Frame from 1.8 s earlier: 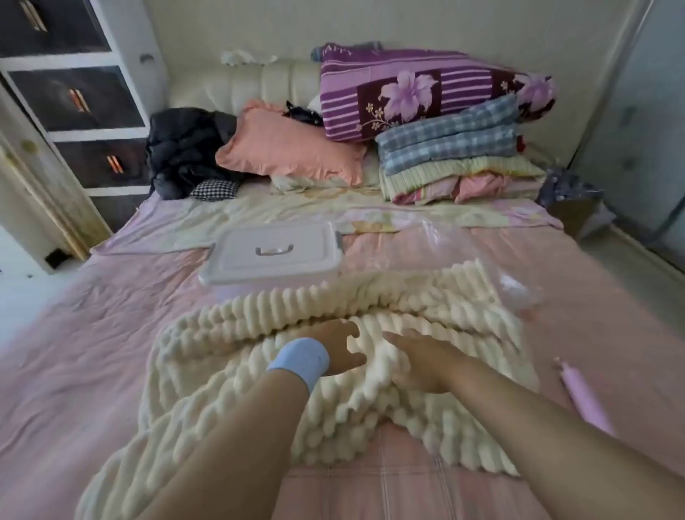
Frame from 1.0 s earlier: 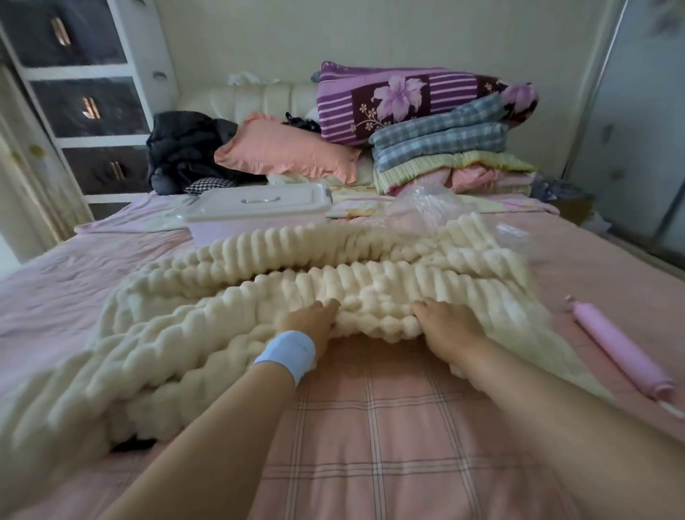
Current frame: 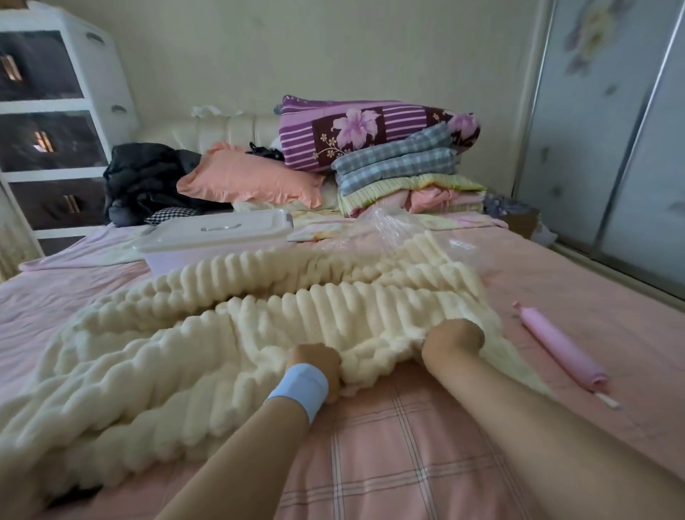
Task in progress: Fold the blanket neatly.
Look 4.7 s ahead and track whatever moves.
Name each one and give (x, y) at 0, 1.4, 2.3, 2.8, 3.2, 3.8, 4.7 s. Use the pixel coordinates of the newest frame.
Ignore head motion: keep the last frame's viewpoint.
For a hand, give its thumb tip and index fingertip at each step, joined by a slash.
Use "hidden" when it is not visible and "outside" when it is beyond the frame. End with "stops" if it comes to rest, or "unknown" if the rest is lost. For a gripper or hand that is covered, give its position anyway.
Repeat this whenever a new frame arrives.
cream ribbed plush blanket: (284, 332) (273, 315) (250, 369) (267, 374) (271, 365) (277, 381) (290, 377)
left hand: (338, 381)/(330, 370) (346, 324)/(357, 302) (386, 417)/(400, 390) (407, 443)/(408, 426) (402, 407)/(408, 390) (435, 440)/(432, 421) (172, 437)/(193, 370)
right hand: (446, 351)/(448, 343) (427, 328)/(431, 333) (480, 449)/(463, 412) (541, 461)/(512, 427) (506, 459)/(466, 406) (580, 436)/(565, 427) (279, 385)/(245, 338)

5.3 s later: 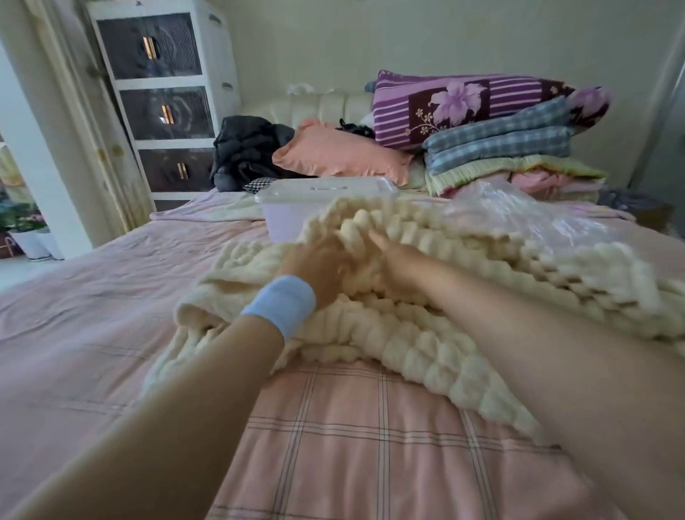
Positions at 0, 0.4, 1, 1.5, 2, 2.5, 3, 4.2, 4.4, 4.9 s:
cream ribbed plush blanket: (423, 306) (438, 315) (453, 334) (450, 326) (449, 354) (443, 358) (406, 348) (404, 364) (406, 357) (422, 360)
left hand: (341, 277)/(349, 258) (274, 348)/(276, 312) (294, 386)/(309, 384) (257, 301)/(244, 295) (269, 417)/(276, 401) (181, 369)/(174, 348) (92, 350)/(110, 341) (480, 434)/(471, 354) (529, 450)/(537, 410) (619, 395)/(593, 404)
right hand: (380, 277)/(368, 231) (392, 345)/(382, 323) (410, 360)/(406, 358) (458, 364)/(431, 312) (435, 437)/(431, 437) (308, 376)/(315, 354) (296, 362)/(279, 342) (588, 479)/(535, 384) (656, 447)/(598, 393) outside

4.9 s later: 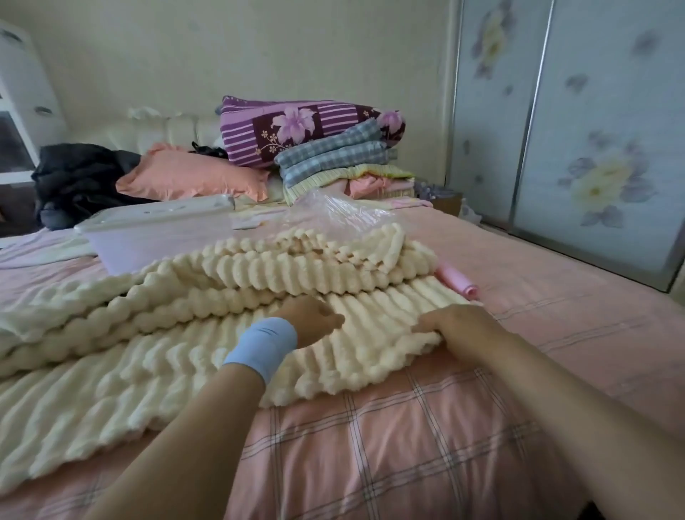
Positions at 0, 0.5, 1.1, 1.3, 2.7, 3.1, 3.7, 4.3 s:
cream ribbed plush blanket: (230, 332) (246, 332) (254, 336) (246, 335) (271, 265) (267, 311) (271, 322) (276, 295)
left hand: (343, 315)/(339, 327) (348, 296)/(349, 299) (344, 280)/(347, 238) (336, 303)/(350, 284) (254, 143)/(254, 136) (280, 253)/(275, 241) (289, 287)/(289, 247) (284, 247)/(287, 228)
right hand: (432, 335)/(409, 323) (405, 281)/(390, 272) (381, 271)/(379, 278) (398, 300)/(410, 301) (344, 135)/(345, 130) (366, 251)/(369, 249) (357, 266)/(344, 241) (350, 220)/(346, 218)

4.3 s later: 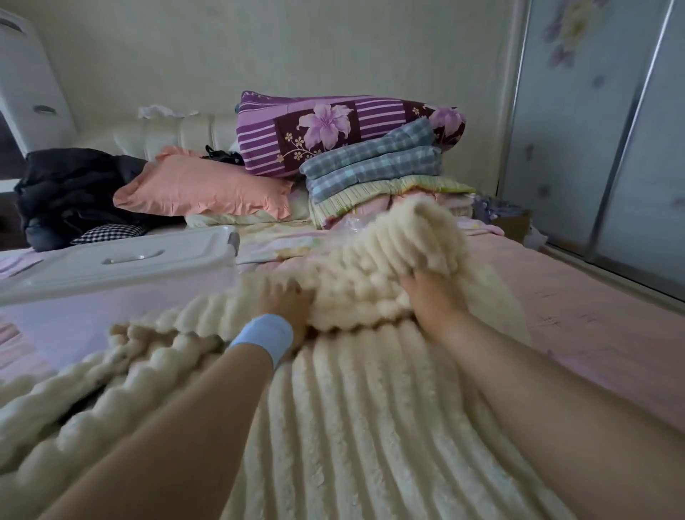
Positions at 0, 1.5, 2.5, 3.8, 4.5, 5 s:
cream ribbed plush blanket: (294, 375) (230, 496) outside outside outside outside
left hand: (307, 326)/(313, 291) outside unknown
right hand: (417, 286)/(407, 277) outside unknown

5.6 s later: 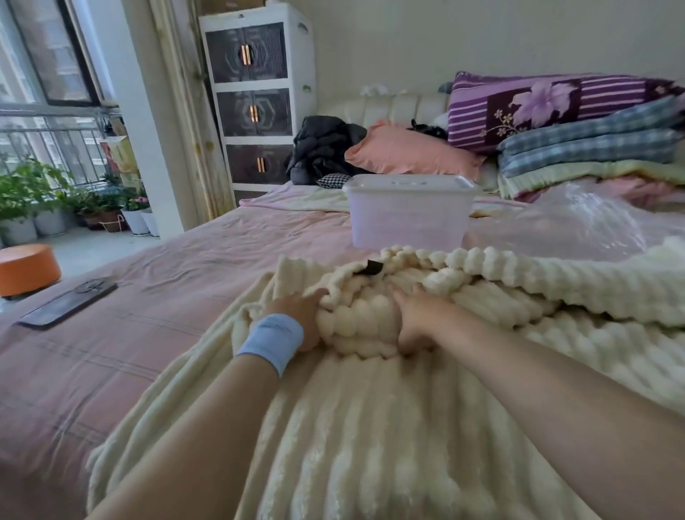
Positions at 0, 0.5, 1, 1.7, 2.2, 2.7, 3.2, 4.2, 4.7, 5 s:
cream ribbed plush blanket: (439, 375) (422, 311) (441, 351) (471, 353) (473, 348) (493, 370) (494, 378) (527, 376) (518, 368) (516, 367)
left hand: (322, 335)/(326, 289) (314, 202)/(326, 171) (407, 265)/(412, 240) (617, 311)/(604, 308) (593, 300)/(610, 250) (666, 354)/(629, 338) (657, 341)/(627, 315) (594, 296)/(578, 287) (597, 262)/(577, 248) (570, 297)/(541, 258)
right hand: (409, 350)/(392, 283) (403, 235)/(396, 202) (492, 298)/(465, 288) outside outside outside outside outside outside outside

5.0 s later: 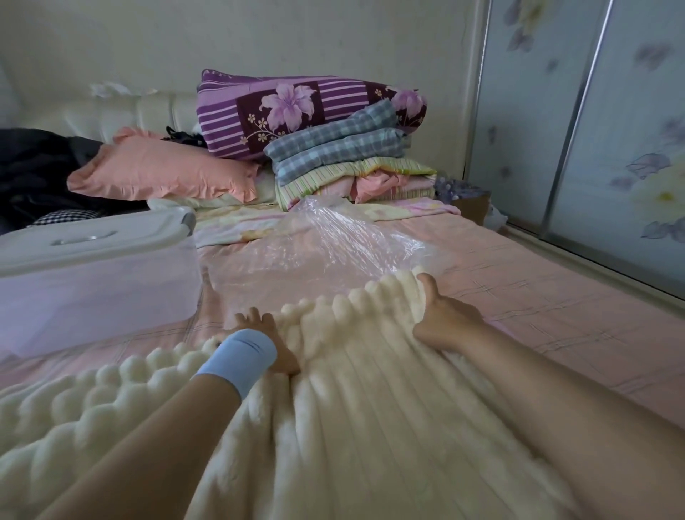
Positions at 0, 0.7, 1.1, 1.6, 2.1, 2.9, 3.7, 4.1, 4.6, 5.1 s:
cream ribbed plush blanket: (305, 418) (293, 410) (291, 413) (215, 465) outside outside (38, 502) (104, 483) outside outside
left hand: (294, 362)/(263, 315) (296, 309)/(277, 282) (332, 343)/(316, 306) (290, 382)/(287, 347) outside outside outside outside outside outside
right hand: (426, 325)/(419, 276) (396, 308)/(409, 260) (438, 297)/(425, 268) (383, 364)/(373, 345) outside/(67, 477) outside (20, 330)/(23, 316) outside/(36, 394) outside outside

